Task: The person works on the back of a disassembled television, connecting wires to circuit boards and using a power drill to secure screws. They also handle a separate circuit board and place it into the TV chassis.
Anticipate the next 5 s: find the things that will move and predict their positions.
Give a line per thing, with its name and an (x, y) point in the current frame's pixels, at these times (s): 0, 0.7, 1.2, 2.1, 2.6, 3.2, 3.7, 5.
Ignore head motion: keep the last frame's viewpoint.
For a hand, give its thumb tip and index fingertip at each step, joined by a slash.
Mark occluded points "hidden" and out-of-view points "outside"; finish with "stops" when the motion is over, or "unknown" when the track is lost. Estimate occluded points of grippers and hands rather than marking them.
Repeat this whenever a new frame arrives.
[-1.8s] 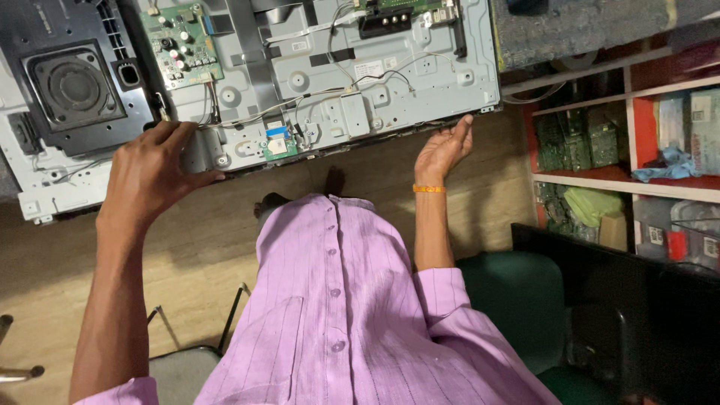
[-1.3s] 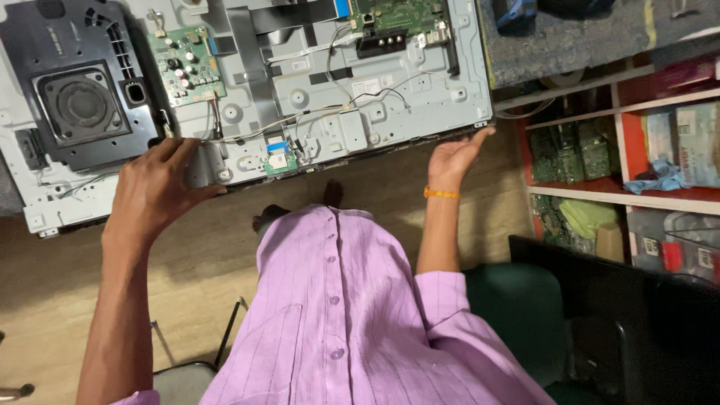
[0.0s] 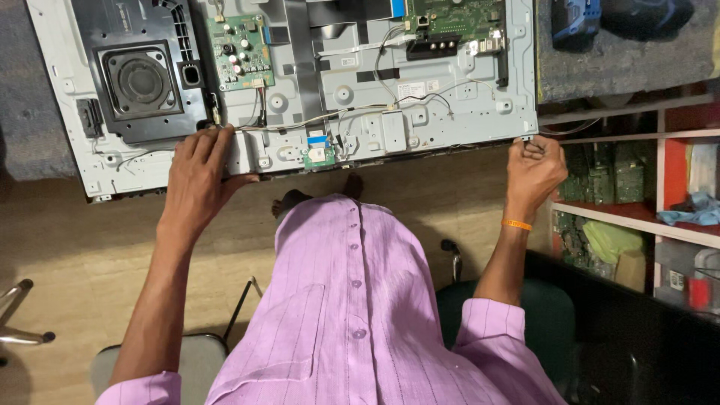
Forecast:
long metal bracket with small circuit board: (304, 154) (310, 156) (308, 153) (290, 154) (287, 151) (294, 156) (292, 151) (301, 149)
left hand: (254, 181)/(228, 126) (261, 179)/(231, 126) (266, 178)/(232, 125) (235, 172)/(189, 137) (206, 181)/(183, 161) (198, 189)/(181, 150) (186, 179)/(186, 147) (184, 189)/(186, 153)
right hand: (520, 140)/(532, 140) (526, 135)/(539, 133) (382, 163)/(386, 102) (284, 132)/(266, 103) (265, 114)/(271, 106) (264, 178)/(247, 125) (263, 173)/(251, 122) (404, 159)/(400, 104)

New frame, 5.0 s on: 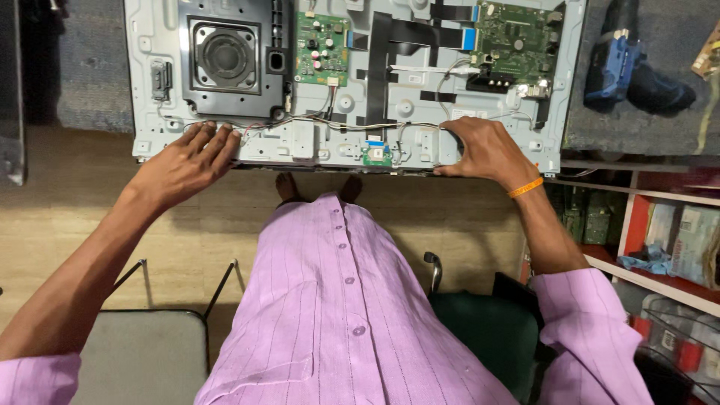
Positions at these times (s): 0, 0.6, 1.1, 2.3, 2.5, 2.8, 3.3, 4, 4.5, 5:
long metal bracket with small circuit board: (347, 149) (334, 148) (334, 148) (330, 152) (329, 151) (332, 152) (334, 149) (343, 151) stops
left hand: (223, 165)/(234, 131) (201, 163)/(221, 127) (203, 163)/(214, 128) (204, 161)/(209, 131) (205, 164)/(212, 130) (210, 160)/(214, 129) (207, 163)/(216, 129) (221, 165)/(222, 131) (218, 162)/(220, 131) (244, 182)/(241, 156)
right hand: (437, 174)/(444, 125) (463, 178)/(459, 172) (456, 171)/(445, 163) (529, 173)/(557, 179) (523, 180)/(552, 159) (529, 179)/(542, 155) (532, 182)/(546, 165) (539, 179)/(544, 158) (450, 181)/(462, 158) (588, 112)/(641, 35)

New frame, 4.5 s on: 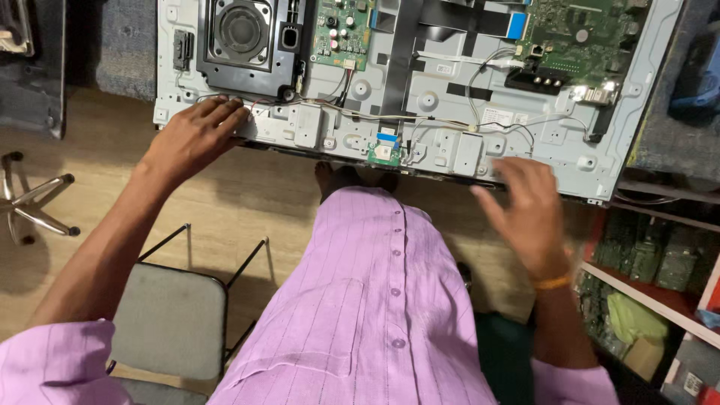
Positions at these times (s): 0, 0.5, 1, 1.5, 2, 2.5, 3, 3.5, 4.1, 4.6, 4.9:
blue and black cordless drill: (700, 70) (700, 70) (718, 62) (593, 242) (487, 192) (493, 188) (464, 126) (572, 182) outside (717, 96) (715, 97)
left hand: (238, 139)/(242, 108) (256, 162)/(254, 135) (367, 184)/(367, 164) (458, 176)/(466, 168) (456, 154)/(467, 162) (457, 156)/(469, 160) (459, 178)/(473, 184) (435, 146)/(461, 152) (450, 152)/(466, 150) (365, 95)/(380, 120) (119, 32)/(114, 28)
right hand: (477, 190)/(497, 166) (681, 130)/outside (707, 108)/outside (600, 248)/(636, 217) (533, 243)/(559, 204) (554, 247)/(572, 196) (553, 183)/(540, 111) (615, 238)/(620, 140) outside (703, 125)/outside (605, 62)/(622, 16)

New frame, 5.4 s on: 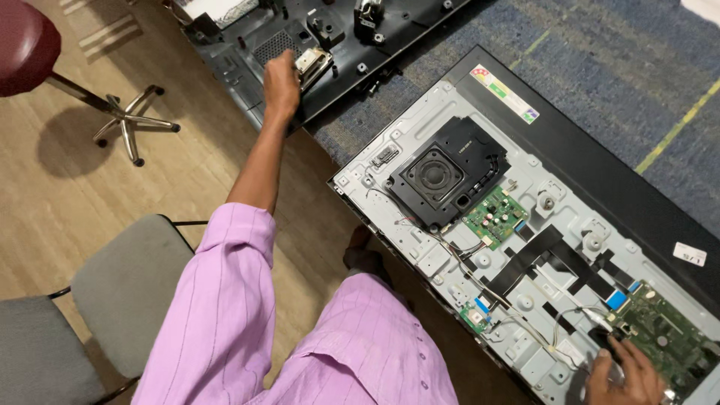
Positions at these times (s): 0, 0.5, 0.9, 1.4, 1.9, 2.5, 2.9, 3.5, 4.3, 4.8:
long metal bracket with small circuit board: (453, 292) (452, 296) (455, 300) (458, 303) (473, 313) (465, 329) outside outside outside outside
left hand: (291, 60)/(294, 53) (385, 243)/(393, 207) (417, 288)/(444, 244) (415, 288)/(438, 245) (426, 296)/(451, 247) (455, 354)/(495, 298) (451, 290)/(456, 275) (436, 311)/(436, 299) (455, 308)/(463, 303) (459, 299)/(474, 289)
right hand: (603, 354)/(612, 343) (502, 375)/(540, 351) (500, 379)/(549, 353) (511, 381)/(549, 349) (530, 392)/(571, 366) outside outside outside (474, 324)/(479, 311) (495, 324)/(498, 309)

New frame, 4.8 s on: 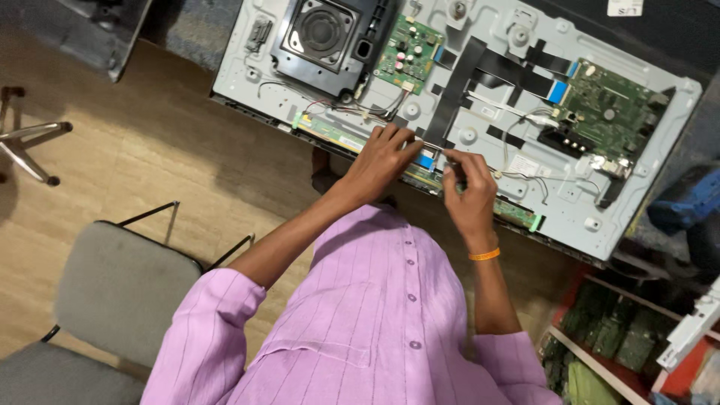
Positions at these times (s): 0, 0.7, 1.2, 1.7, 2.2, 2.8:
left hand: (409, 160)/(420, 143) (420, 162)/(414, 150) (422, 154)/(413, 153) (418, 148)/(412, 148) (418, 154)/(412, 153) (419, 164)/(412, 158)
right hand: (450, 168)/(447, 152) (450, 184)/(454, 169) (444, 174)/(449, 150) (432, 164)/(439, 164) (426, 170)/(437, 162) (421, 174)/(438, 160)

